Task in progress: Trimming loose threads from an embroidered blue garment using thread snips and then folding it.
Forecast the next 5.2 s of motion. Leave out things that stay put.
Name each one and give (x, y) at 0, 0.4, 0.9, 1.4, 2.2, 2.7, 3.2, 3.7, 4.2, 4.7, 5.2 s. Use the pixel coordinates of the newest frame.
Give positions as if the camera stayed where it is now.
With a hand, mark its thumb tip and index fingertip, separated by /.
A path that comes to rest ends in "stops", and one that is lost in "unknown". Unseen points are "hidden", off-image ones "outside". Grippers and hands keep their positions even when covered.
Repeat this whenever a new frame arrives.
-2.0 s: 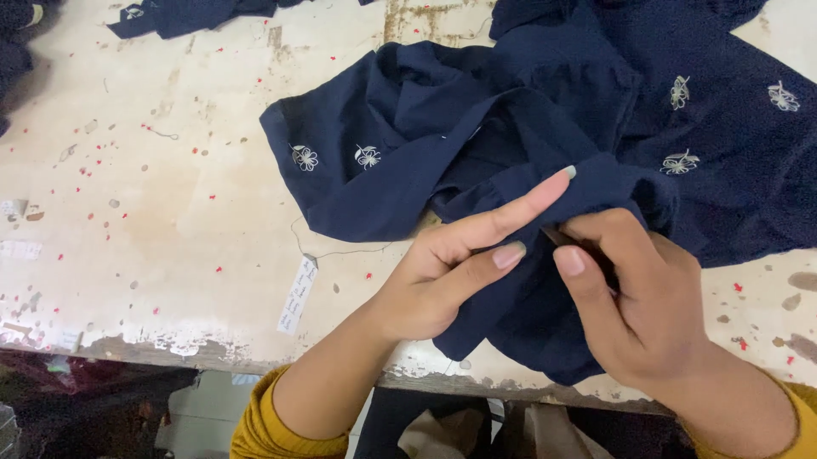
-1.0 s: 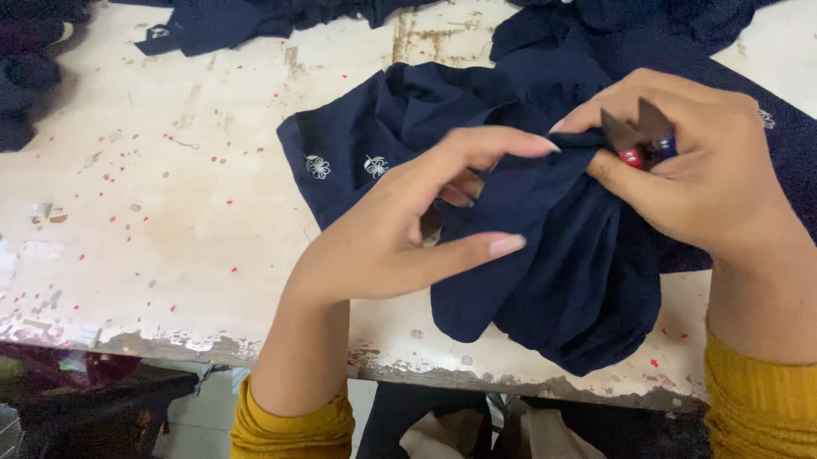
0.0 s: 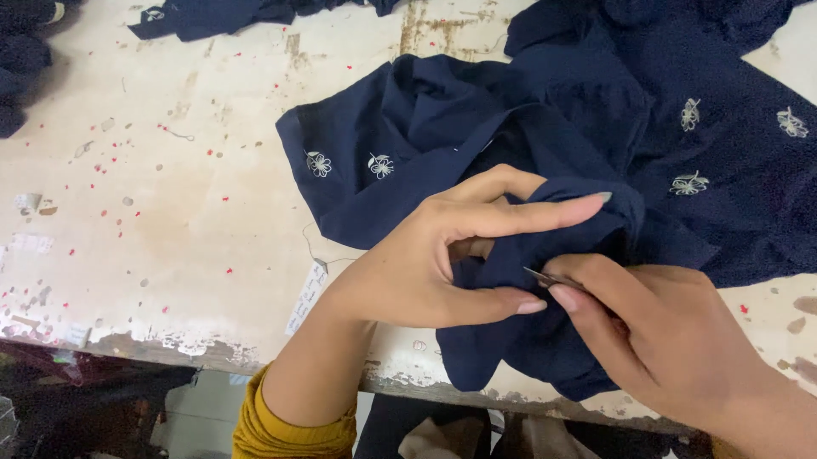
red and blue thread snips: (581, 296) (574, 302) (574, 299) (572, 297) (601, 285) (628, 277) (620, 278) (632, 277) stops
left hand: (542, 297)/(584, 206) (525, 294)/(585, 218) (532, 301)/(587, 213) (533, 300)/(586, 209) (535, 291)/(590, 200) (516, 285)/(604, 197) (518, 283)/(604, 204) (528, 287)/(606, 202) (527, 287)/(605, 204) (527, 292)/(608, 206) (525, 293)/(610, 204)
right hand: (568, 300)/(552, 278) (567, 312)/(552, 284) (567, 308)/(550, 282) (565, 300)/(551, 279) (585, 288)/(569, 266) (612, 276)/(619, 284) (603, 281)/(608, 277) (615, 281)/(623, 285) (611, 278)/(619, 277) (614, 279)/(617, 272) (620, 273)/(624, 274)

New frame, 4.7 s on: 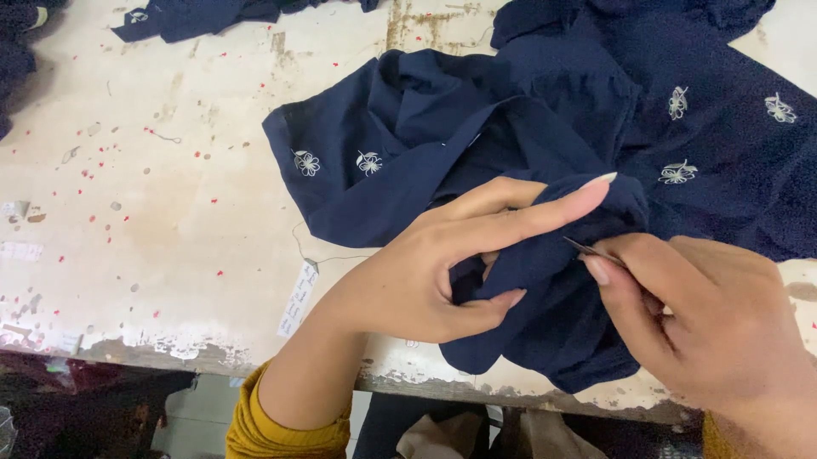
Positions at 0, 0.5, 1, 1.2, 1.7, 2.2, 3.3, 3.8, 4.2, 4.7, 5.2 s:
right hand: (602, 271)/(605, 264) (608, 264)/(612, 265) (603, 268)/(610, 269) (602, 268)/(611, 272) (606, 270)/(614, 283) (605, 269)/(616, 279) (599, 250)/(608, 272) (604, 274)/(598, 266) (603, 273)/(594, 266) (595, 270)/(594, 261) (598, 268)/(597, 262)

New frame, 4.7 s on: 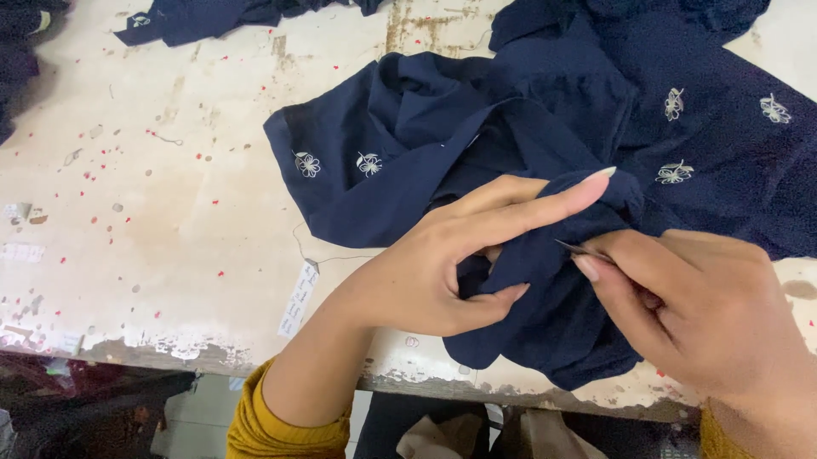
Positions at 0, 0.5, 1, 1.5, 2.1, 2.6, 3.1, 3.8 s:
red and blue thread snips: (610, 264) (613, 264) (614, 267) (602, 273) (598, 276) (597, 277) (596, 278) (591, 289)
right hand: (593, 265)/(592, 257) (595, 263)/(594, 258) (598, 263)/(597, 263) (587, 259)/(596, 267) (583, 271)/(582, 268) (583, 274)/(583, 268) (580, 277)/(580, 268) (577, 283)/(578, 277)

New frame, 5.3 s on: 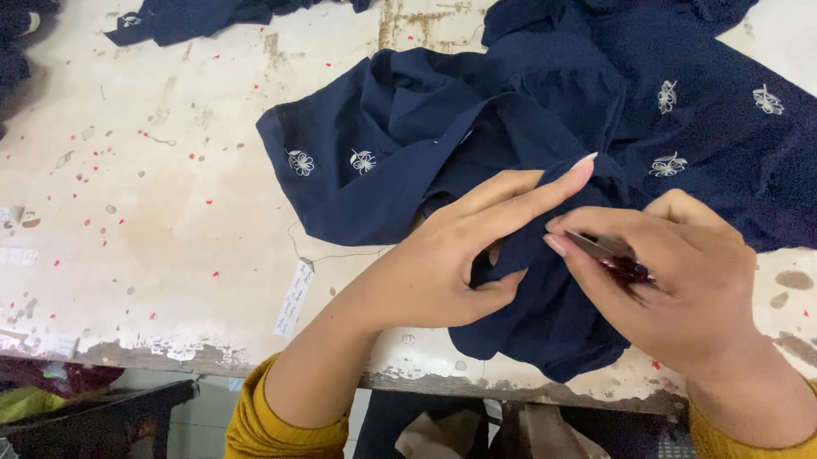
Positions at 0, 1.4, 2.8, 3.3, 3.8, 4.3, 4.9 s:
red and blue thread snips: (615, 261) (596, 283) (573, 272) (542, 266) (558, 362) (666, 245) (679, 209)
left hand: (516, 271)/(584, 165) (523, 268)/(583, 156) (526, 258)/(570, 146) (519, 255)/(564, 144) (515, 249)/(558, 139) (521, 255)/(570, 152) (471, 266)/(528, 123)
right hand: (557, 229)/(563, 229) (552, 241)/(547, 247) (535, 246)/(534, 239) (559, 244)/(542, 245) (526, 345)/(527, 370) (588, 240)/(640, 178) (609, 179)/(630, 177)

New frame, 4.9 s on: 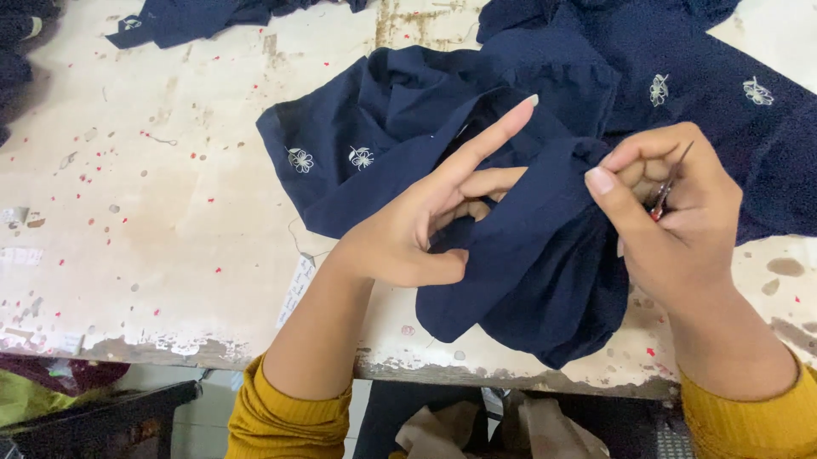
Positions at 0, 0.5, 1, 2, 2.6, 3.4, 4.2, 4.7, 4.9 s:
navy embroidered garment: (543, 143) (542, 143) (541, 143) (589, 167) (560, 183) (535, 221) (518, 182) (475, 190) (462, 187)
red and blue thread snips: (664, 194) (663, 191) (660, 189) outside outside outside outside hidden hidden
left hand: (463, 254)/(517, 114) (463, 258)/(514, 112) (461, 259)/(519, 117) (501, 233)/(521, 110) (568, 346)/(551, 220) (404, 452)/(381, 356) (331, 217)/(327, 190) (249, 295)/(214, 265) (278, 290)/(263, 251)
right hand: (597, 168)/(618, 166) (603, 162)/(620, 163) (598, 156)/(616, 158) outside (698, 147)/(710, 111) (560, 338)/(554, 285) (546, 266)/(540, 207) (652, 255)/(647, 207) (680, 213)/(678, 194)

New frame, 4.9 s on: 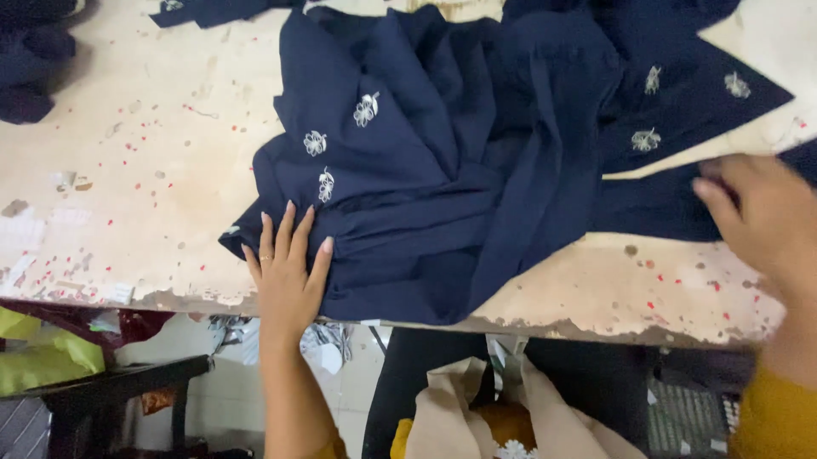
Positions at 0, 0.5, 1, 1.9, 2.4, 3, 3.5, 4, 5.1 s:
navy embroidered garment: (498, 153) (496, 139) (501, 106) (497, 139) (504, 142) (520, 129) (526, 137) (523, 143) (528, 148)
left hand: (328, 243)/(312, 209) (322, 263)/(322, 223) (375, 276)/(362, 243) (378, 302)/(370, 304) (403, 204)/(400, 199) (448, 262)/(455, 245) (433, 267)/(428, 262) (425, 287)/(417, 287) (438, 261)/(421, 259)
right hand: (695, 181)/(693, 165) (737, 175)/(702, 147) (660, 126)/(661, 73) (480, 293)/(477, 273) (549, 194)/(552, 204) (574, 228)/(562, 224) (575, 262)/(550, 243) (558, 288)/(554, 277) (546, 298)/(537, 284)

